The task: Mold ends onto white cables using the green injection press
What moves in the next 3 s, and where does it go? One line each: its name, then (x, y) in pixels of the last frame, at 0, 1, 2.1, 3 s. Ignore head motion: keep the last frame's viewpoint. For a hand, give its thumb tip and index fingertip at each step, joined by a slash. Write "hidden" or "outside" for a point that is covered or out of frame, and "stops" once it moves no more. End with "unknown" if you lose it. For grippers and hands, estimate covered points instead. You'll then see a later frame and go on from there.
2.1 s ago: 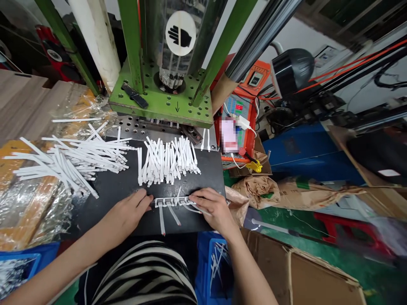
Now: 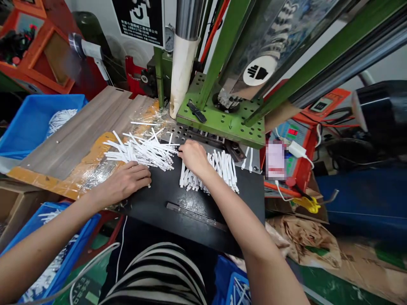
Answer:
left hand: (146, 181)/(149, 184) (194, 218)/(197, 218) (156, 178)/(159, 182) (179, 211)/(185, 210)
right hand: (181, 151)/(181, 154) (206, 225)/(199, 222) (185, 159)/(181, 163) (215, 218)/(213, 219)

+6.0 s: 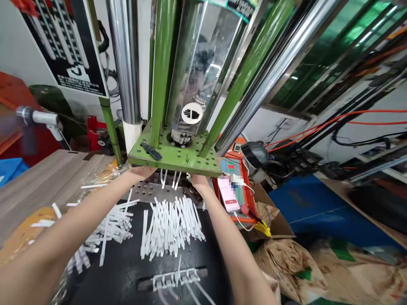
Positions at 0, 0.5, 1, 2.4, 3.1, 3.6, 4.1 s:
metal cable jig bar: (173, 279) (173, 279) (173, 279) (173, 279) (171, 281) (166, 296) (173, 294)
white plastic runner: (176, 276) (176, 276) (176, 276) (176, 276) (174, 278) (202, 250) hidden
right hand: (186, 169)/(185, 164) (181, 169)/(181, 163) (187, 185)/(180, 178) outside/(208, 287) (198, 278)/(186, 271) (220, 239)/(214, 234) (218, 303)/(211, 283)

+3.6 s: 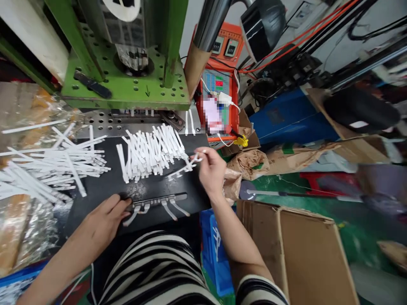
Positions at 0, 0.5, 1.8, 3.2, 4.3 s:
metal cable jig bar: (158, 201) (161, 199) (143, 207) (142, 203) (143, 203)
left hand: (122, 212)/(133, 203) (140, 219)/(150, 212) (84, 193)/(81, 198) (101, 198)/(116, 186) (55, 202)/(73, 196)
right hand: (202, 155)/(196, 152) (199, 195)/(193, 185) (98, 163)/(101, 166) (160, 204)/(155, 205) (123, 174)/(116, 175)

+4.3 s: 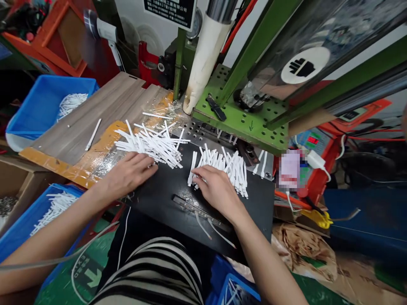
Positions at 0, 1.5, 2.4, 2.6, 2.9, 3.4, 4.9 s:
metal cable jig bar: hidden (236, 119) (239, 122) (240, 123) (235, 181) (215, 214) (216, 214)
metal cable jig bar: (202, 213) (205, 212) (205, 213) (205, 213) (205, 213) (176, 209) hidden
white plastic runner: hidden (237, 117) (240, 121) (240, 122) (242, 183) (217, 214) (218, 213)
set of four white cables: (226, 137) (226, 137) (233, 130) (239, 137) (266, 199) (229, 233) (229, 233)
set of four white cables: hidden (209, 232) (212, 229) (212, 229) (212, 229) (178, 232) (227, 129)
left hand: (152, 171)/(159, 172) (191, 209)/(195, 209) unknown
right hand: (196, 178)/(190, 175) (220, 228)/(214, 227) (249, 122)/(248, 111) (259, 134)/(254, 124) (275, 200)/(262, 188) (250, 232)/(233, 215) (243, 116)/(240, 105)

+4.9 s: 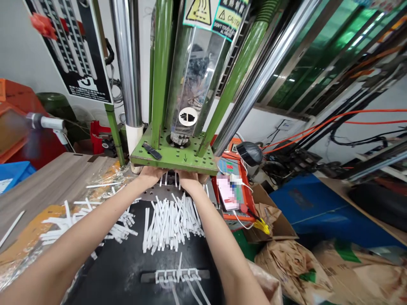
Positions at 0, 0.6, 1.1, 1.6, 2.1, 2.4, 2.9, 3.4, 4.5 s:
metal cable jig bar: (176, 275) (176, 275) (176, 275) (176, 275) (176, 275) (173, 278) (161, 283) (156, 281) (156, 281)
white plastic runner: (178, 274) (178, 274) (178, 274) (178, 274) (178, 274) (176, 276) (232, 262) hidden hidden
set of four white cables: (186, 293) (186, 293) (186, 293) (186, 293) (186, 293) (185, 298) outside outside hidden
left hand: (159, 171)/(171, 168) outside/(109, 294) outside/(112, 287) outside/(112, 285) (137, 290)/(147, 267) (137, 280)/(150, 277) (123, 287)/(133, 282) (145, 295)/(158, 286) (116, 233)/(120, 236)
right hand: (176, 167)/(174, 160) outside/(216, 284) outside/(215, 275) outside/(213, 272) (202, 284)/(197, 260) (197, 274)/(185, 282) (241, 247)/(237, 240) (183, 296)/(170, 284) (133, 213)/(132, 214)

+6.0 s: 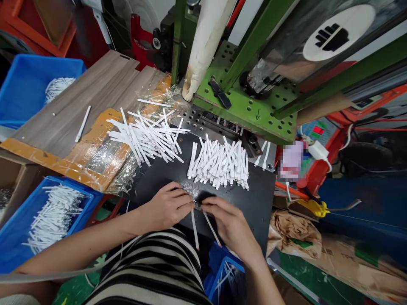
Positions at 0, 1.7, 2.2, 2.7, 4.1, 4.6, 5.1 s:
metal cable jig bar: hidden (246, 104) (246, 112) (246, 118) (206, 206) stops
white plastic runner: hidden hidden hidden (245, 119) (209, 206) stops
set of four white cables: hidden (240, 117) (233, 113) (241, 136) (233, 120) stops
left hand: (191, 208)/(195, 207) (185, 204)/(190, 205) (224, 95)/(220, 93) (212, 114)/(223, 104) (215, 97)/(225, 91) unknown
right hand: (213, 209)/(196, 206) (218, 219)/(209, 215) unknown

